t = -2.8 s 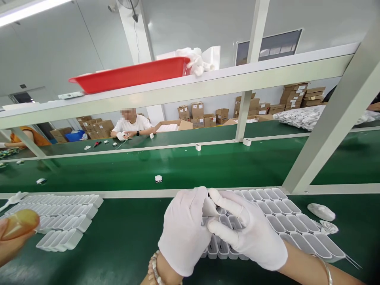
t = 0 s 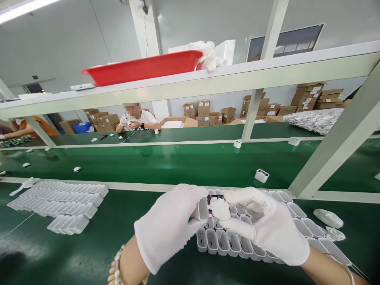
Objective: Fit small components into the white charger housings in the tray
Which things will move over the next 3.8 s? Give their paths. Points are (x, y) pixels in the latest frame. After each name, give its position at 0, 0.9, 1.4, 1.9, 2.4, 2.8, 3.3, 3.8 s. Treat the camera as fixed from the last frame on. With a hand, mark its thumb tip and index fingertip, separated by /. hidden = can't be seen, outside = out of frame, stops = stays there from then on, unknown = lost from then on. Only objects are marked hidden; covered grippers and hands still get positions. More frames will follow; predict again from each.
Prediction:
white charger housing: (201, 209) (202, 211) (203, 211) (203, 213) (196, 203) (202, 207) (206, 223) (207, 225)
white and black circuit module: (218, 207) (215, 209) (216, 210) (216, 212) (210, 202) (213, 207) hidden hidden
left hand: (195, 216)/(207, 207) (199, 210)/(209, 199) (200, 212)/(210, 199) (198, 215)/(211, 205) (200, 210)/(205, 194) (205, 212)/(213, 201) (216, 248)/(218, 202) (215, 247)/(218, 195)
right hand: (219, 221)/(222, 209) (216, 221)/(218, 219) (217, 223)/(220, 215) (213, 224)/(217, 224) (211, 232)/(208, 218) (207, 234)/(211, 225) (218, 212)/(217, 223) (228, 218)/(219, 224)

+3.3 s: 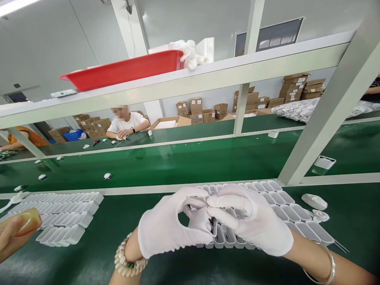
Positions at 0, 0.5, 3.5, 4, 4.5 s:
white charger housing: (200, 219) (201, 221) (252, 170) stops
white charger housing: hidden hidden (192, 205) (190, 196) (188, 199)
white and black circuit module: (108, 176) (108, 176) (108, 176) (108, 176) (158, 176)
left hand: (209, 242)/(209, 197) (208, 242)/(209, 191) (194, 202)/(183, 214) (196, 200)/(188, 200) (205, 214)/(192, 204)
right hand: (209, 208)/(209, 218) (219, 212)/(211, 219) unknown

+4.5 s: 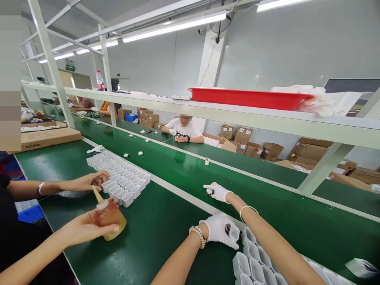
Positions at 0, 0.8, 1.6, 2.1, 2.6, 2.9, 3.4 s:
white charger housing: (233, 233) (301, 231) outside outside (366, 273) (374, 276) outside
white and black circuit module: (210, 191) (311, 242) outside outside outside (353, 284) (366, 283)
left hand: (253, 264)/(237, 241) (267, 237)/(259, 219) (266, 255)/(310, 255) (282, 258)/(310, 266) (268, 255)/(290, 263) (276, 259)/(300, 271) (285, 268)/(306, 255)
right hand: (205, 193)/(204, 189) (287, 247)/(291, 241) outside/(370, 275) outside/(349, 278) outside/(305, 264) outside/(298, 266) outside/(327, 252)

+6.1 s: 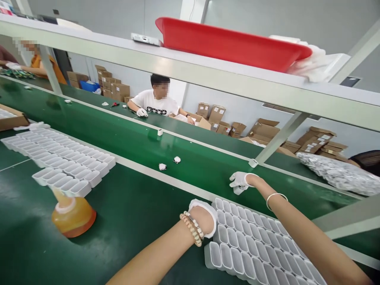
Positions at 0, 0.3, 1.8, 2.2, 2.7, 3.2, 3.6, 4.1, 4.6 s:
white charger housing: (239, 188) (252, 195) (252, 195) (252, 195) (252, 195) (252, 195) (252, 195) hidden hidden
white charger housing: hidden hidden (262, 224) (268, 225) (270, 229) (268, 225) (252, 208) hidden hidden
white and black circuit module: (177, 159) (177, 159) (339, 246) (331, 244) (319, 244) (295, 235) (292, 211) hidden hidden
white charger housing: (213, 255) (213, 255) (213, 255) (213, 255) (213, 255) (213, 255) (213, 255) (207, 250) (203, 247)
white and black circuit module: (162, 166) (162, 166) (162, 166) (162, 166) (162, 166) (162, 166) (162, 166) (162, 166) (193, 215)
right hand: (230, 185)/(231, 183) (212, 177)/(210, 171) (273, 249)/(277, 227) (272, 247)/(272, 225) (265, 247)/(261, 226) (245, 247)/(245, 232) (249, 201)/(243, 189) (241, 192)/(242, 187) unknown

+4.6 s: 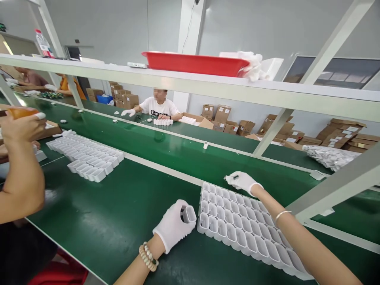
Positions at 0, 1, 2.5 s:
white charger housing: (189, 215) (201, 235) (200, 232)
white and black circuit module: (223, 189) (216, 234) (211, 228)
left hand: (192, 223)/(191, 213) (206, 250)/(208, 224) (209, 251)/(202, 222)

